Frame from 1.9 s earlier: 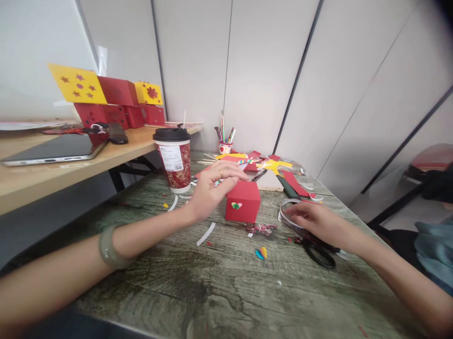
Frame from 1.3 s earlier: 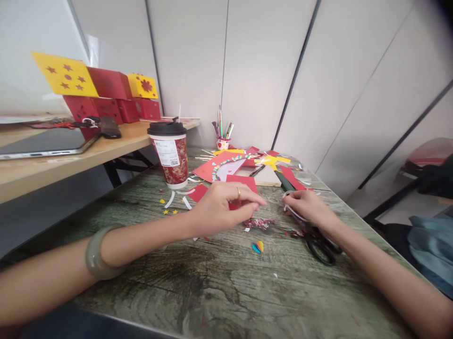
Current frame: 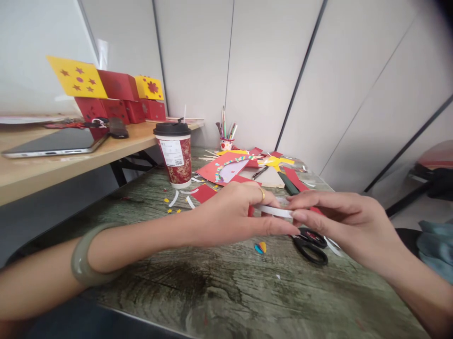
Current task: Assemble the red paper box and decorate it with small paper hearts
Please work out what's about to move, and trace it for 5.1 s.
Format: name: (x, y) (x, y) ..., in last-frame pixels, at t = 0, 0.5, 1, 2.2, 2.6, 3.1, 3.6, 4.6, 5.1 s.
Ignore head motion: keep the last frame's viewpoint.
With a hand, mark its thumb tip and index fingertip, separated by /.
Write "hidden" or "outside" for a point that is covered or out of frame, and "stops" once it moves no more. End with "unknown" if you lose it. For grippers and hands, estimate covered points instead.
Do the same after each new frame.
white tape roll: (276, 212) (260, 159) (260, 159) (271, 178) (271, 179) (270, 181) (274, 179) (286, 209) (286, 209)
black-handled scissors: (307, 243) (301, 239) hidden (313, 209) (314, 208) (315, 208) (317, 200) (317, 194) (305, 206)
left hand: (291, 227)/(283, 224) (267, 173)/(276, 176) (269, 188)/(278, 178) (275, 207)/(281, 208) (275, 208)/(281, 209) (275, 211)/(278, 212) (275, 207)/(279, 208) (280, 179)/(286, 175) (277, 192)/(274, 191)
right hand: (292, 219)/(287, 220) (312, 238)/(303, 231) unknown

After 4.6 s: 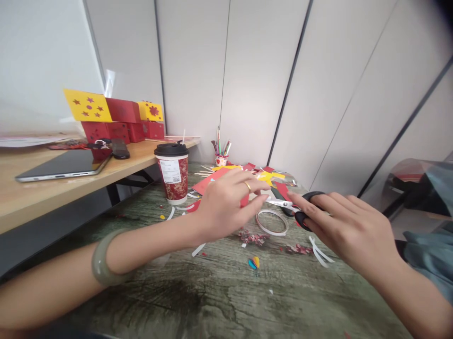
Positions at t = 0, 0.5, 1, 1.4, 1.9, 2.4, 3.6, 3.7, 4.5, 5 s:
black-handled scissors: (297, 209) (290, 220) (299, 236) (289, 253) stops
small piece of white tape: (277, 202) (274, 209) (271, 218) (272, 221) (274, 230) (273, 238) (273, 228) stops
left hand: (264, 197)/(270, 193) (263, 208)/(262, 207) (273, 217)/(272, 223) (274, 218)/(272, 227) (274, 229)/(275, 236) (272, 236)/(274, 245) (251, 257)/(259, 264) (249, 260)/(256, 266) (252, 264)/(257, 263) (255, 256)/(257, 258)
right hand: (306, 213)/(292, 194) (296, 223)/(282, 205) (313, 232)/(300, 224) (295, 215)/(292, 213) (289, 233)/(278, 227) (290, 245)/(278, 238) (278, 232)/(278, 236) stops

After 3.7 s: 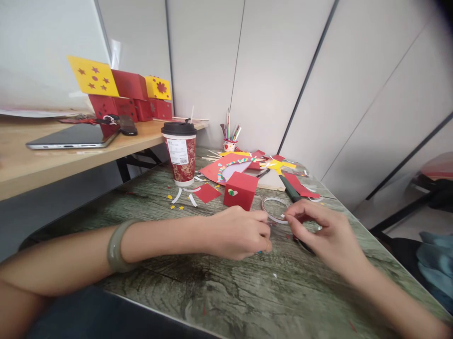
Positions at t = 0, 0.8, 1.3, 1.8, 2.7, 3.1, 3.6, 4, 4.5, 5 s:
blue and yellow paper heart: (259, 247) (261, 247) (265, 241) (279, 217) (285, 223) stops
left hand: (255, 243)/(262, 250) (258, 248)/(263, 247) (262, 240)/(264, 243) (276, 219)/(279, 215) (285, 227)/(279, 220) (286, 227)/(278, 222) (284, 225)/(278, 219) (284, 226)/(279, 221) stops
right hand: (288, 218)/(288, 224) (285, 219)/(286, 226) (286, 217)/(287, 223) (300, 225)/(297, 221) (295, 235)/(292, 230) (293, 235)/(291, 231) (301, 230)/(295, 224) (293, 225)/(291, 226) (290, 222)/(291, 228) (291, 227)/(289, 229)

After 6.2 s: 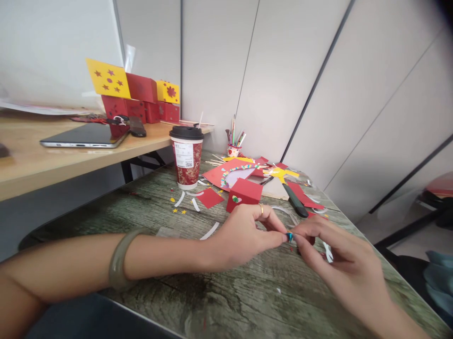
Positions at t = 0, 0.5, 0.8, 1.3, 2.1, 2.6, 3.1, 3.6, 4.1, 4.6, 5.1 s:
left hand: (288, 237)/(285, 236) (291, 240)/(285, 238) (291, 242)/(285, 238) (290, 244)/(284, 240) (293, 246)/(286, 242) (297, 244)/(288, 240) (297, 243)/(286, 239) (294, 245)/(285, 241) (291, 243)/(285, 237) stops
right hand: (297, 239)/(295, 245) (296, 237)/(294, 246) (296, 238)/(294, 247) (292, 237)/(293, 245) (294, 236)/(294, 249) (297, 235)/(295, 244) (290, 238)/(293, 243) stops

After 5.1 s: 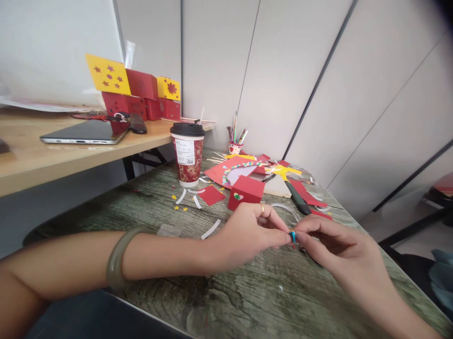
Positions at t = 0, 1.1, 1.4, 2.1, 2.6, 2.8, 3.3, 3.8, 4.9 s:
blue and yellow paper heart: (293, 236) (294, 242) (294, 238) (296, 230) (297, 234) (297, 231) (297, 236) (297, 239) (280, 233)
left hand: (294, 240)/(288, 237) (294, 245)/(287, 240) (296, 243)/(288, 239) (295, 233)/(292, 230) (294, 235)/(295, 242) (292, 233)/(295, 238) (293, 236)/(296, 240) (292, 238)/(297, 241) (279, 230)/(286, 234)
right hand: (292, 234)/(294, 241) (299, 240)/(297, 246) (298, 238)/(297, 246) (309, 219)/(306, 229) (308, 243)/(304, 244) (310, 235)/(308, 242) (308, 244)/(302, 242) (308, 248)/(303, 243) (301, 222)/(300, 220)

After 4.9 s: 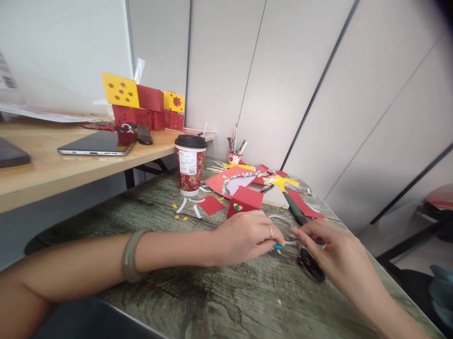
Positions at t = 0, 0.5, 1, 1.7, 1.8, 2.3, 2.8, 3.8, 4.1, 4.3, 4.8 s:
red paper box: (245, 202) (245, 202) (245, 202) (245, 202) (245, 202) (246, 208) (269, 207) (279, 216) stops
blue and yellow paper heart: (279, 245) (272, 245) (273, 244) (273, 235) (275, 233) (278, 224) (287, 216) (300, 210) stops
left hand: (278, 242)/(284, 246) (273, 242)/(278, 244) (271, 236)/(279, 240) (269, 228)/(279, 226) (268, 215)/(275, 210) (235, 219)/(257, 192) (266, 210)/(262, 192) (282, 223)/(268, 198) (283, 228)/(269, 201) (283, 228)/(269, 200) (281, 227)/(267, 197)
right hand: (299, 234)/(298, 232) (280, 244)/(274, 241) unknown

